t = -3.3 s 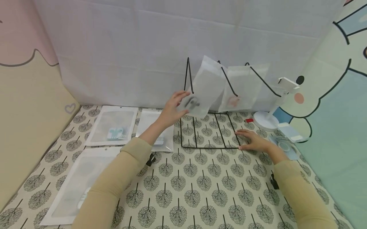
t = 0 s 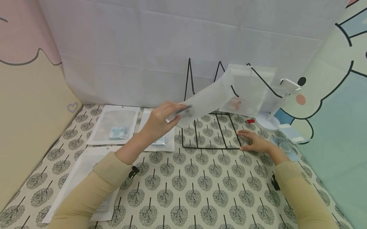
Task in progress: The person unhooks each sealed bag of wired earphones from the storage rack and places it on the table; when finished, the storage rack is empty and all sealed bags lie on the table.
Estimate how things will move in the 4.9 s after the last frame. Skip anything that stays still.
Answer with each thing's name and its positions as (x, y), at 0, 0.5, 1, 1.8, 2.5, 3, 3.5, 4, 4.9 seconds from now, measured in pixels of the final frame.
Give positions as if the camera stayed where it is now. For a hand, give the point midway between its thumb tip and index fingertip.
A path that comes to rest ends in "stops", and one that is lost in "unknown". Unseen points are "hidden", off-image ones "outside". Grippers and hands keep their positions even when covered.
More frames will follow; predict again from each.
sealed bag with black earphones: (208, 99) (207, 103) (207, 106) (204, 113) (196, 125) (185, 144) (173, 156) (162, 171) (148, 186)
left hand: (182, 112) (181, 113) (183, 117) (182, 123) (173, 132) (163, 139) (147, 152) (141, 163) (135, 187)

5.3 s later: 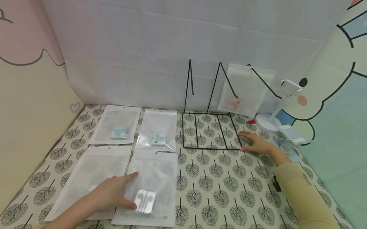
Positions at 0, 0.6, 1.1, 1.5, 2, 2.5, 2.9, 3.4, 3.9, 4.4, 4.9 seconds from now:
left hand: (136, 191) (143, 163) (174, 132) (185, 127) (185, 132) stops

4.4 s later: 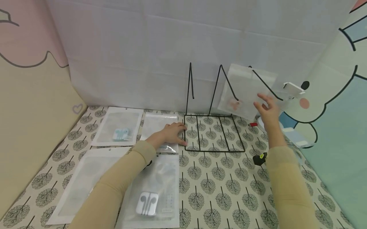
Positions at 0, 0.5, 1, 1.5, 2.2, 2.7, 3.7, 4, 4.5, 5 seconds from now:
sealed bag with pink earphones: (247, 92) (250, 93) (254, 98) (260, 103) (269, 109) (277, 116) (293, 133) (295, 138) (280, 147) (263, 162)
right hand: (255, 99) (256, 102) (263, 105) (270, 106) (282, 112) (292, 118) (313, 134) (315, 139) (301, 146) (277, 158)

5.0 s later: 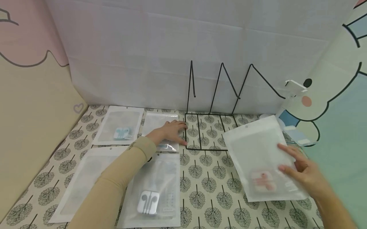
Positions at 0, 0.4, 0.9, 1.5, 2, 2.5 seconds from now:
sealed bag with pink earphones: (264, 161) (254, 173) (237, 183) (221, 182) (219, 185) (215, 189)
right hand: (279, 157) (265, 164) (246, 170) (230, 171) (229, 176) (224, 181)

